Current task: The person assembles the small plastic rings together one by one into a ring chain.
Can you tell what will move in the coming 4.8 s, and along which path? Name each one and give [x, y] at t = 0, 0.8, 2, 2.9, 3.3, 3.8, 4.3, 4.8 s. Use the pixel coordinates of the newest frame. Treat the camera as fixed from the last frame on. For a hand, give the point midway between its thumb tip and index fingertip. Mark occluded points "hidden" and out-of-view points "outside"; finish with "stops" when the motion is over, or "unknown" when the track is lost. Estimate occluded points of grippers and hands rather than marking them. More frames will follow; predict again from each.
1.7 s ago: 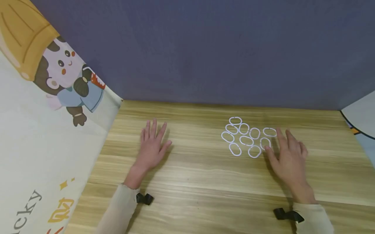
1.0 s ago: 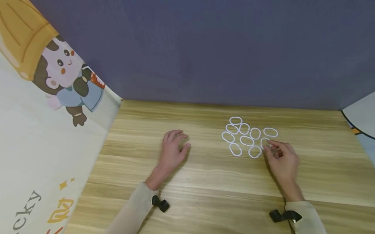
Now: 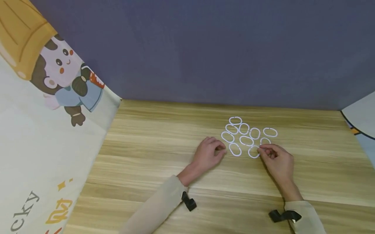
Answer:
white plastic ring: [235, 150] [235, 148] [234, 150] [229, 145] [230, 144] [230, 138] stops
white plastic ring: [254, 151] [254, 150] [254, 152] [256, 146] [257, 146] [260, 142] [260, 139] [254, 141]
left hand: [227, 151] [231, 148] [231, 149] [229, 140] [229, 138] [230, 132] [231, 129] [232, 129]
right hand: [264, 149] [261, 146] [260, 149] [260, 141] [261, 141] [267, 136] [267, 133] [262, 135]

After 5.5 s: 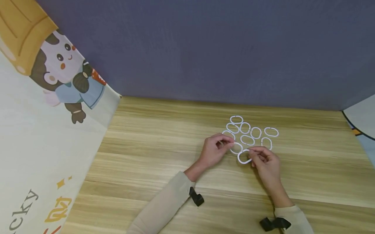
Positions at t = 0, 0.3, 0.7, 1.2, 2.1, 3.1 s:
white plastic ring: [236, 148] [237, 149] [237, 151] [236, 153] [222, 156] [225, 148]
white plastic ring: [245, 157] [246, 157] [245, 156] [244, 154] [233, 151] [229, 141]
left hand: [237, 144] [238, 145] [239, 147] [237, 149] [222, 153] [223, 142]
right hand: [252, 152] [252, 152] [252, 151] [252, 150] [242, 149] [237, 139]

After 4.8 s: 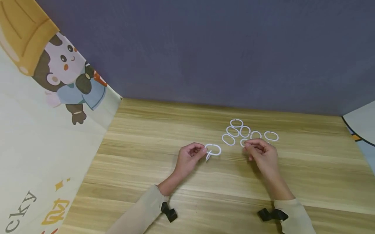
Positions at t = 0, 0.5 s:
right hand: [248, 145] [263, 145]

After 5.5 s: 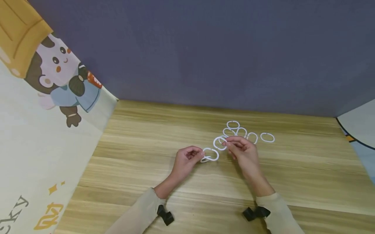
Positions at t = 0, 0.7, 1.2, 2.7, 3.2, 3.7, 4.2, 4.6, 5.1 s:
white plastic ring: [206, 159] [206, 158] [205, 158] [203, 156] [206, 156] [217, 164] [215, 164] [215, 165] [210, 165]
white plastic ring: [220, 144] [215, 144] [215, 145] [218, 146] [219, 146] [218, 148] [215, 150] [215, 151] [211, 154]
right hand: [228, 143] [222, 141] [221, 142] [225, 143] [226, 143] [225, 144] [222, 146] [221, 147] [217, 153]

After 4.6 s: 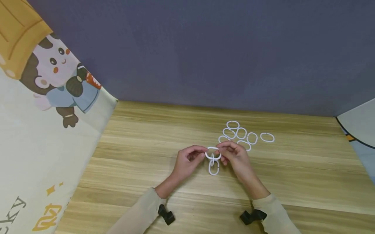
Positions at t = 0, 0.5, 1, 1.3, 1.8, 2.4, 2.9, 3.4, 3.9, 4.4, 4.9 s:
white plastic ring: [214, 168] [209, 168] [197, 158] [196, 158] [191, 162] [194, 159] [192, 163] [193, 163] [193, 164] [193, 164] [191, 168]
white plastic ring: [212, 160] [209, 161] [199, 154] [197, 154] [192, 154] [196, 153] [194, 157] [196, 157] [197, 157] [196, 157] [195, 161]
white plastic ring: [213, 153] [209, 157] [199, 149] [196, 149] [194, 148] [195, 147] [193, 150] [195, 151] [195, 151] [195, 151] [194, 156]
white plastic ring: [244, 146] [244, 146] [244, 146] [244, 146] [244, 146] [244, 148] [242, 154] [240, 156] [240, 161] [242, 157] [243, 160]
left hand: [208, 154] [205, 157] [197, 146] [194, 144] [192, 143] [192, 142] [191, 146] [192, 147] [192, 147] [193, 147] [191, 151]
right hand: [220, 150] [215, 156] [226, 150] [235, 148] [253, 147] [253, 149] [252, 155] [249, 155] [248, 157] [251, 155] [251, 155]

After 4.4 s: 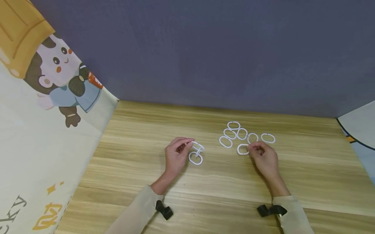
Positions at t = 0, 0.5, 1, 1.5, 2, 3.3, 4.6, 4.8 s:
white plastic ring: [199, 152] [197, 156] [197, 156] [200, 155] [199, 157] [197, 160] [196, 153] [204, 154]
white plastic ring: [197, 146] [196, 150] [196, 151] [199, 149] [198, 149] [199, 155] [199, 148] [209, 150]
white plastic ring: [244, 150] [245, 151] [238, 151] [235, 147] [226, 144] [203, 147] [206, 143] [208, 142]
right hand: [252, 148] [252, 148] [246, 150] [244, 147] [234, 144] [211, 145] [214, 140] [216, 140]

